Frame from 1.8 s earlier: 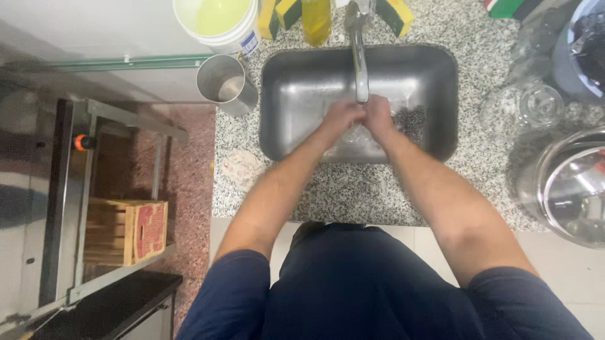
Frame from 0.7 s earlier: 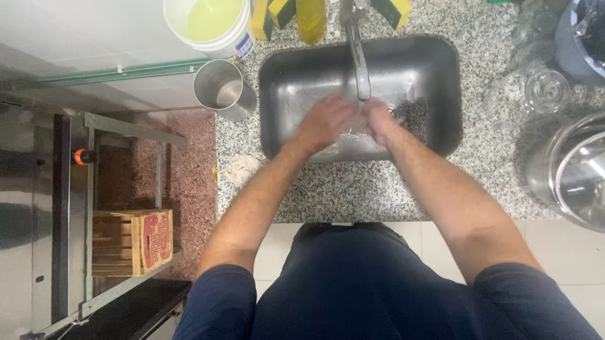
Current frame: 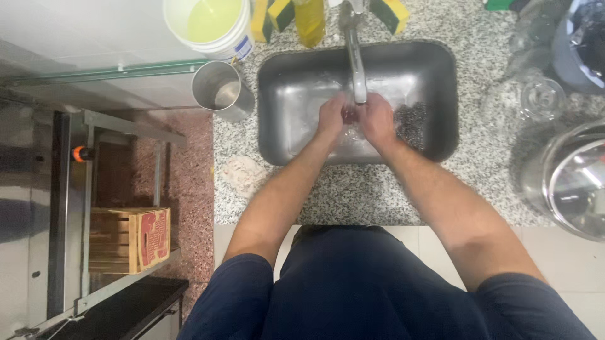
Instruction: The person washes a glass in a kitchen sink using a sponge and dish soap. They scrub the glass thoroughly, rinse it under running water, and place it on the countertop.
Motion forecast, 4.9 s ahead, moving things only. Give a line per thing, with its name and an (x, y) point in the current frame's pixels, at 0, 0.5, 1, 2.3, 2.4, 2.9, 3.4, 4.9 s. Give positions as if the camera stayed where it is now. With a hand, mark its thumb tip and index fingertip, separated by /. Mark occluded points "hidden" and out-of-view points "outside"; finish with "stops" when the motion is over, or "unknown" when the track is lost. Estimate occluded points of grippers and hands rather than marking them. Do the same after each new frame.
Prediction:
clear drinking glass: (351, 115) (373, 119) (361, 124) (355, 124) (355, 117) (396, 95) (346, 120) (351, 118)
left hand: (346, 99)/(355, 105) (366, 105)/(372, 117) (375, 139)/(365, 137) (360, 125)/(354, 118) (352, 108)/(350, 107) (385, 87)/(398, 104) (348, 138)/(349, 117) (351, 125)/(349, 108)
right hand: (353, 112)/(358, 116) (375, 103)/(367, 121) (362, 100)/(352, 116) (353, 101)/(347, 116) (357, 101)/(354, 114) (394, 104)/(407, 99) (356, 102)/(357, 99) (331, 116)/(336, 118)

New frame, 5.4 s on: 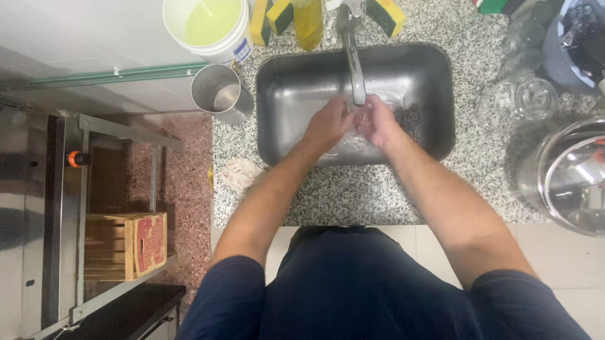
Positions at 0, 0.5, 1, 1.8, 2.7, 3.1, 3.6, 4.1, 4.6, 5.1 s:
clear drinking glass: (359, 119) (372, 114) (344, 112) (342, 121) (339, 106) (340, 109) (355, 112) (348, 123) (347, 117) (352, 116)
left hand: (358, 116)/(350, 107) (375, 107)/(367, 110) (336, 124)/(338, 129) (330, 129)/(329, 122) (341, 112)/(330, 103) (338, 102)/(332, 111) (345, 114)/(348, 121) (335, 106)/(332, 106) (331, 102)/(330, 99) (344, 123)/(353, 108)
right hand: (362, 100)/(358, 109) (375, 98)/(364, 105) (334, 141)/(353, 101) (345, 145)/(358, 125) (347, 104)/(342, 109) (338, 102)/(340, 84) (342, 137)/(358, 102) (349, 149)/(361, 116) (349, 144)/(356, 108) (352, 142)/(361, 111)

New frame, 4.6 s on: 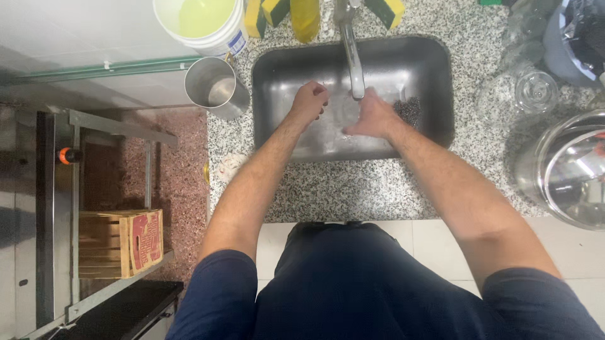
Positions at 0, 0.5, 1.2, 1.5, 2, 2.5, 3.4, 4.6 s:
clear drinking glass: (345, 113) (350, 112) (362, 115) (368, 108) (350, 112) (347, 107) (394, 104) (428, 143)
left hand: (329, 97)/(328, 95) (342, 119)/(351, 104) (371, 124)/(367, 117) (369, 96)/(380, 95) (359, 135)/(354, 125) (361, 3)/(347, 27) (373, 70)/(370, 48) (520, 124)/(540, 56)
right hand: (347, 140)/(354, 103) (350, 139)/(359, 107) (360, 129)/(365, 121) (372, 134)/(376, 112) (344, 132)/(344, 107) (341, 123)/(346, 93) (398, 135)/(414, 98) (426, 164)/(435, 130)

